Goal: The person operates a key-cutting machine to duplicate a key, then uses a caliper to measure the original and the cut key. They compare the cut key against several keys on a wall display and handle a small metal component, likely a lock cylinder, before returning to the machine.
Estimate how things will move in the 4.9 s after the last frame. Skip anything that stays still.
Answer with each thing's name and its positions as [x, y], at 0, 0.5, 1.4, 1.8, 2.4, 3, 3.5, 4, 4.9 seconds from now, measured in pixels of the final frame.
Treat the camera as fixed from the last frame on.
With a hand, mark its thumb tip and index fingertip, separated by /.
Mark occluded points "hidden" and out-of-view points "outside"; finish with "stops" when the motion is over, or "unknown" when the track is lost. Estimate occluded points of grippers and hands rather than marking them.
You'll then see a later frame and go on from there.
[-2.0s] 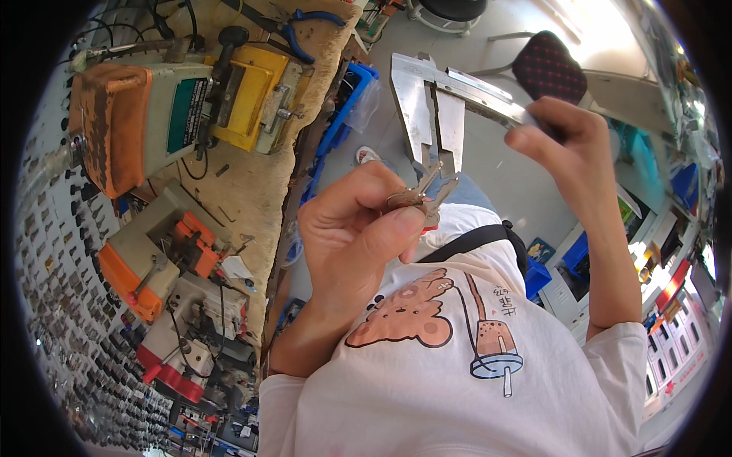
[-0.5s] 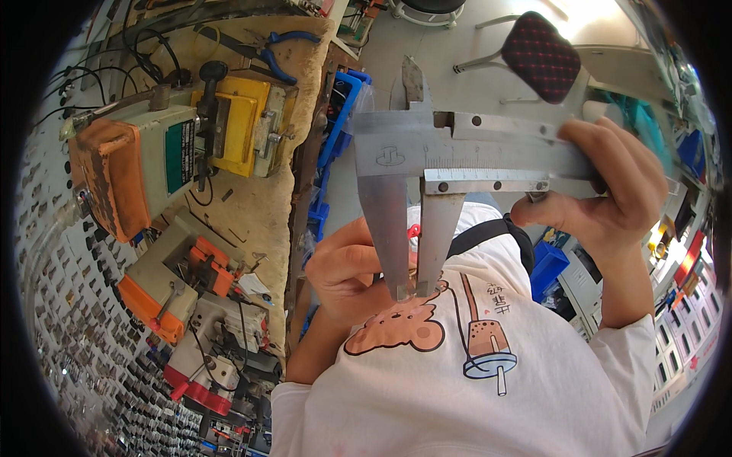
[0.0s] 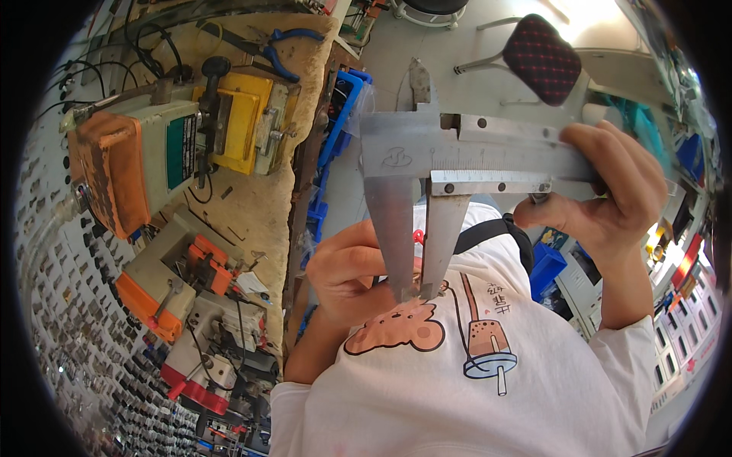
steel vernier caliper: [463, 158] [445, 148] [391, 114] [378, 122] [374, 128] [396, 127] [387, 130] [381, 129] [359, 127]
keys on a red cord: [417, 274] [415, 280] [374, 241] [371, 241] [309, 279] [288, 280] [339, 257] [340, 249] [335, 224]
left hand: [409, 280]/[410, 265] [402, 288]/[404, 272] [363, 254]/[374, 251] [352, 257]/[370, 250] [298, 259]/[314, 290] [272, 263]/[297, 302] [315, 251]/[342, 256] [315, 247]/[355, 256] [319, 239]/[341, 230]
right hand: [515, 233]/[569, 136] [504, 206]/[552, 131] [473, 153]/[492, 128] [459, 158]/[483, 135] [456, 161]/[477, 139] [468, 162]/[489, 138] [466, 168]/[481, 146] [460, 166]/[479, 148] [442, 161]/[467, 138]

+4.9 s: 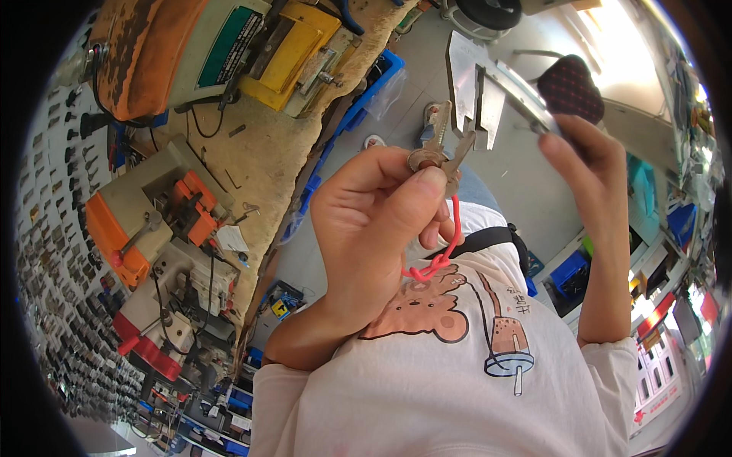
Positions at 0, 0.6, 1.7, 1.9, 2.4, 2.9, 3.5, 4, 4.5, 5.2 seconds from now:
steel vernier caliper: [492, 80] [482, 94] [494, 165] [499, 162] [437, 94] [211, 109] [255, 147] stops
keys on a red cord: [441, 163] [462, 179] [435, 285] [439, 283] [344, 265] [211, 212] [476, 73] [652, 42] stops
left hand: [418, 175]/[443, 172] [438, 188]/[458, 192] [439, 273]/[442, 251] [441, 277]/[447, 251] [333, 245]/[342, 250] [203, 223]/[214, 214] [479, 78]/[478, 80] [640, 36]/[632, 17] outside outside
right hand: [539, 142]/[543, 135] [533, 145]/[538, 142] [550, 242]/[597, 164] [555, 243]/[601, 165] [451, 138]/[462, 122] [228, 126]/[223, 116] [510, 69]/[502, 60] unknown

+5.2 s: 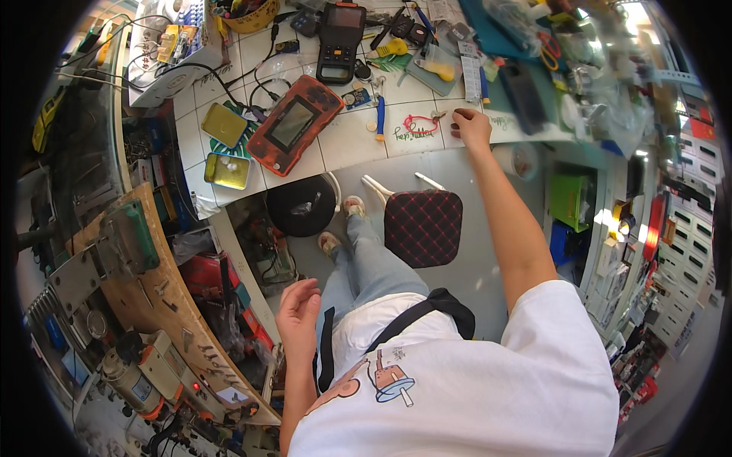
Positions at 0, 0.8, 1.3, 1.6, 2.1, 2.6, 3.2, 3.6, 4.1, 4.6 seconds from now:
steel vernier caliper: [312, 434] [312, 434] [312, 434] [312, 434] [312, 434] [312, 434] [312, 434] [312, 434] [292, 439] outside
long key with rectangular metal head: [161, 289] [161, 289] [161, 289] [161, 289] [217, 371] [248, 448] outside outside outside outside
left hand: [317, 297]/[313, 282] [289, 378]/[281, 370] [280, 427]/[273, 422] [277, 424]/[271, 420] [248, 417]/[243, 410] outside/[232, 446] outside/[340, 456] outside outside outside
right hand: [455, 114]/[454, 112] [274, 280]/[264, 274] [226, 369]/[217, 364] [197, 326]/[185, 318] [222, 381]/[224, 373] [256, 451]/[251, 443] [294, 434]/[288, 434] [333, 427]/[328, 423] [333, 441]/[341, 440] outside

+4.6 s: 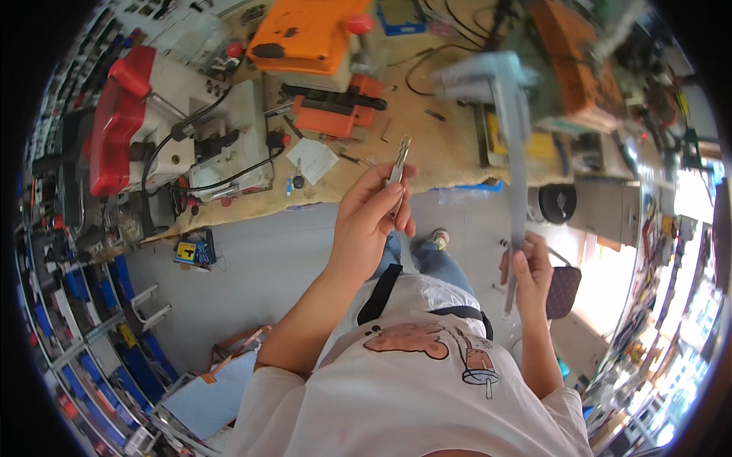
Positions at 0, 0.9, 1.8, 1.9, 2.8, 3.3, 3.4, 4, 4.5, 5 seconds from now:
steel vernier caliper: [512, 120] [584, 280] [562, 290] [562, 290] [553, 298] [549, 300] [550, 300] [555, 306] [558, 305] [564, 304]
long key with rectangular metal head: [398, 171] [568, 306] [576, 311] [576, 312] [571, 336] [570, 332] [570, 332] [575, 339] [566, 331] [549, 324]
left hand: [396, 185]/[411, 171] [553, 303]/[566, 294] [563, 310]/[561, 305] [563, 311]/[560, 305] [546, 331]/[556, 326] [548, 332]/[558, 320] [548, 332]/[557, 321] [550, 334]/[559, 328] [539, 325]/[551, 321] [531, 320]/[547, 310]
right hand: [516, 245]/[510, 238] [578, 305]/[569, 314] [558, 320]/[553, 308] [557, 321]/[553, 308] [544, 318]/[547, 302] [538, 319]/[533, 302] [539, 320]/[533, 303] [543, 325]/[544, 303] [543, 327]/[548, 308] [553, 334]/[569, 323]

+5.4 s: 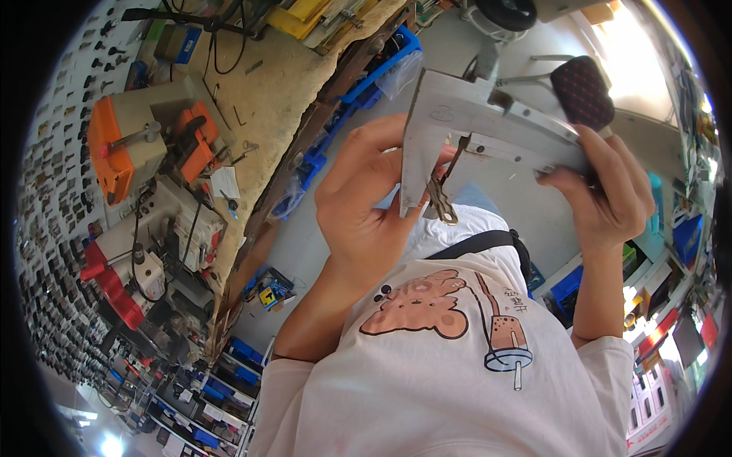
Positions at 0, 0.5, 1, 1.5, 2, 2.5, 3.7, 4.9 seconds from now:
steel vernier caliper: [480, 126] [494, 138] [474, 124] [489, 152] [488, 165] [483, 170] [480, 164] [474, 154]
long key with rectangular metal head: [439, 198] [450, 209] [436, 181] [453, 235] [452, 255] [447, 264] [422, 256] [415, 246]
left hand: [436, 177]/[438, 151] [447, 181]/[446, 158] [421, 181]/[429, 160] [448, 216]/[444, 208] [440, 230]/[451, 221] [449, 242]/[444, 220] [438, 226]/[439, 211] [436, 214]/[435, 199]
right hand: [537, 179]/[573, 128] [538, 182]/[578, 134] [527, 175]/[551, 136] [555, 209]/[580, 140] [559, 224]/[584, 149] [560, 231]/[589, 155] [560, 218]/[588, 152] [559, 210]/[586, 144]

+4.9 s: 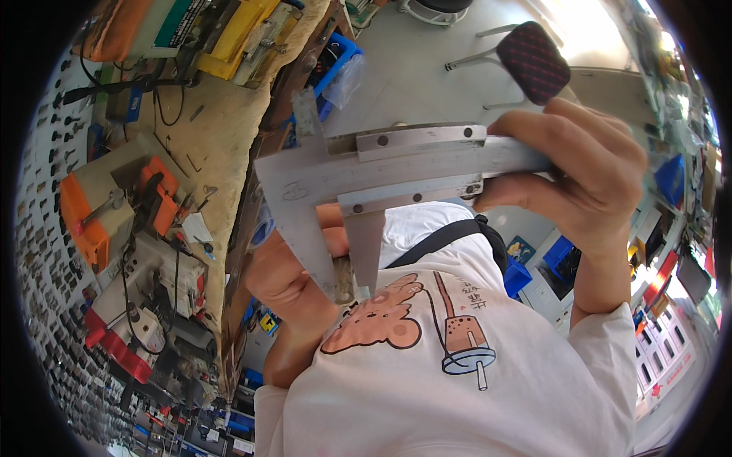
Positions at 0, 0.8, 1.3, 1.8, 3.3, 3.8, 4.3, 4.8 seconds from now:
steel vernier caliper: [383, 176] [381, 181] [388, 179] [405, 130] [397, 159] [393, 166] stops
long key with rectangular metal head: [343, 280] [343, 284] [350, 282] [377, 199] [363, 238] [361, 247] [357, 250] [358, 253]
left hand: [360, 243]/[353, 230] [361, 245]/[354, 237] [371, 244]/[364, 235] [346, 226]/[368, 207] [359, 245]/[363, 208] [350, 245]/[341, 199] [361, 250]/[360, 209] [358, 251]/[352, 207]
right hand: [493, 211]/[513, 130] [494, 216]/[515, 136] [499, 215]/[521, 136] [469, 179]/[486, 134] [487, 211]/[528, 134] [485, 213]/[533, 138] stops

